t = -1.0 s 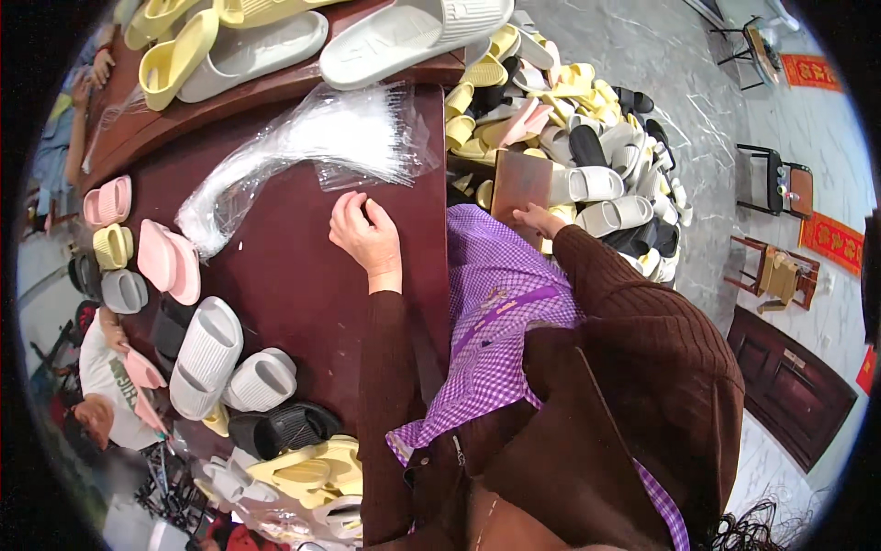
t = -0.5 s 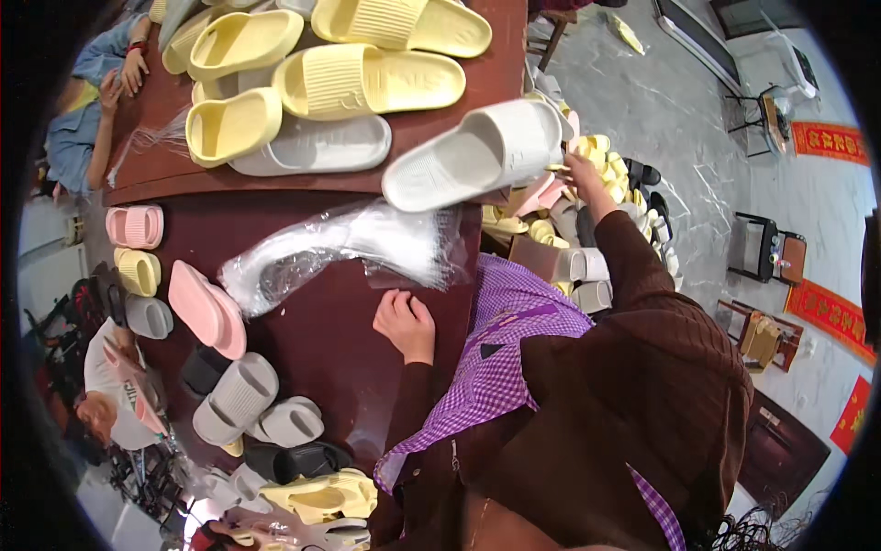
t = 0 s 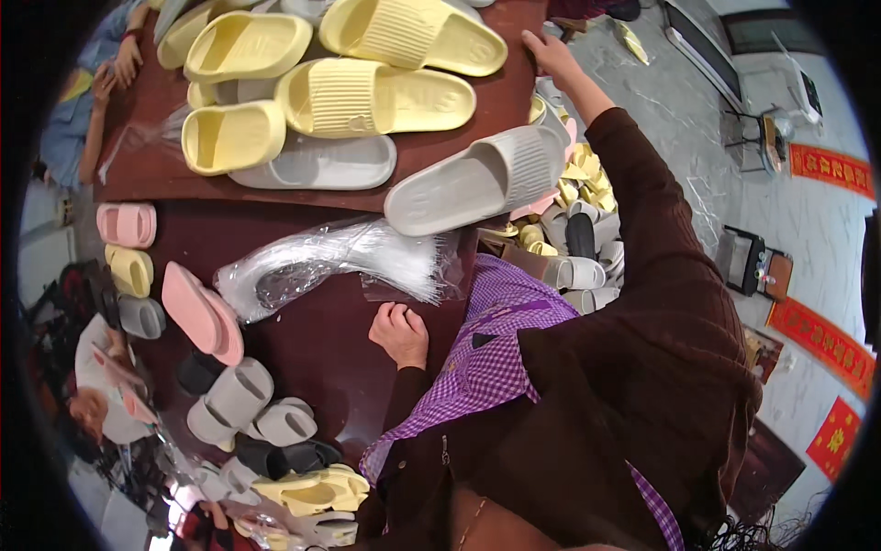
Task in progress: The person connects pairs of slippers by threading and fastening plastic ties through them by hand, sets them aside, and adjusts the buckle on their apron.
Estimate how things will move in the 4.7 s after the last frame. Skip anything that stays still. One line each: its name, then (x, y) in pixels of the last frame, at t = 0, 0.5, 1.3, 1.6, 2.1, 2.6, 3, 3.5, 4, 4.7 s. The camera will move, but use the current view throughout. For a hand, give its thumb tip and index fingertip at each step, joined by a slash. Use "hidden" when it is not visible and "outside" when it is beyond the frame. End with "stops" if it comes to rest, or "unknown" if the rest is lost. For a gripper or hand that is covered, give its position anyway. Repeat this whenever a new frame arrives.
black waist bag with buckle strap: hidden hidden hidden hidden hidden hidden (499, 391) (519, 397) (489, 422) (431, 415)
left hand: (409, 311)/(402, 306) (415, 302)/(409, 297) (439, 433)/(433, 422) (441, 441)/(432, 431) (437, 465)/(429, 454) (443, 454)/(438, 442) (509, 404)/(501, 394) (508, 411)/(510, 394) (427, 456)/(421, 450) (405, 478)/(399, 470)
right hand: (528, 33)/(533, 43) (546, 24)/(551, 24) (522, 390)/(520, 387) (503, 415)/(502, 409) (478, 415)/(462, 406) (532, 413)/(522, 396) (541, 413)/(540, 396) (562, 422)/(564, 420) (523, 414)/(525, 412) (405, 418)/(423, 418)

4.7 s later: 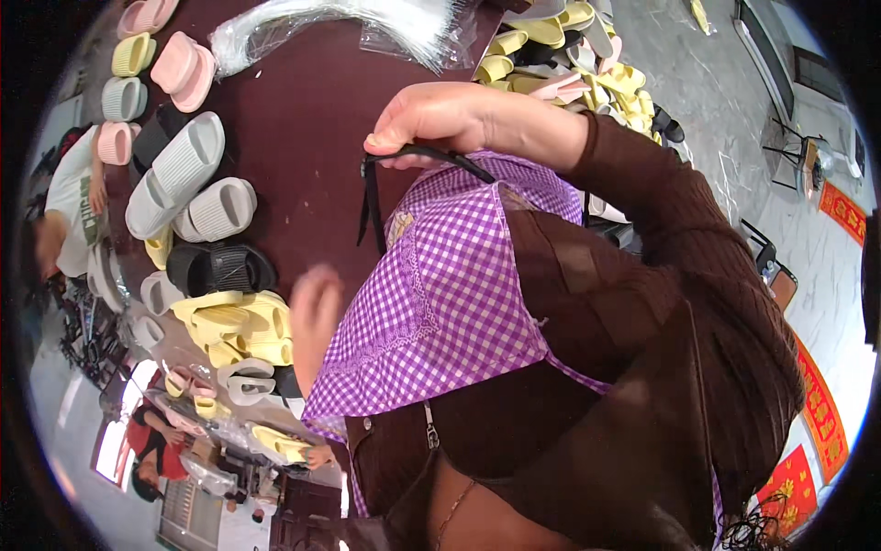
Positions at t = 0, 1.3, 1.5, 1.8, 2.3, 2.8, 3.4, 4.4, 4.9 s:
black waist bag with buckle strap: (392, 154) (476, 131) (472, 140) (481, 149) (478, 160) (474, 163) (341, 281) hidden hidden
left hand: (336, 295)/(332, 281) (438, 141)/(435, 117) (471, 151)/(462, 109) (483, 169)/(475, 132) (485, 172)/(477, 141) (482, 177)/(478, 153) (285, 189)/(291, 175) unknown
right hand: (356, 145)/(381, 161) (503, 143)/(504, 154) (495, 151)/(499, 158) (495, 147)/(498, 150) (487, 151)/(485, 139) (479, 151)/(479, 145) (559, 99)/(550, 106) (517, 184)/(522, 200) unknown

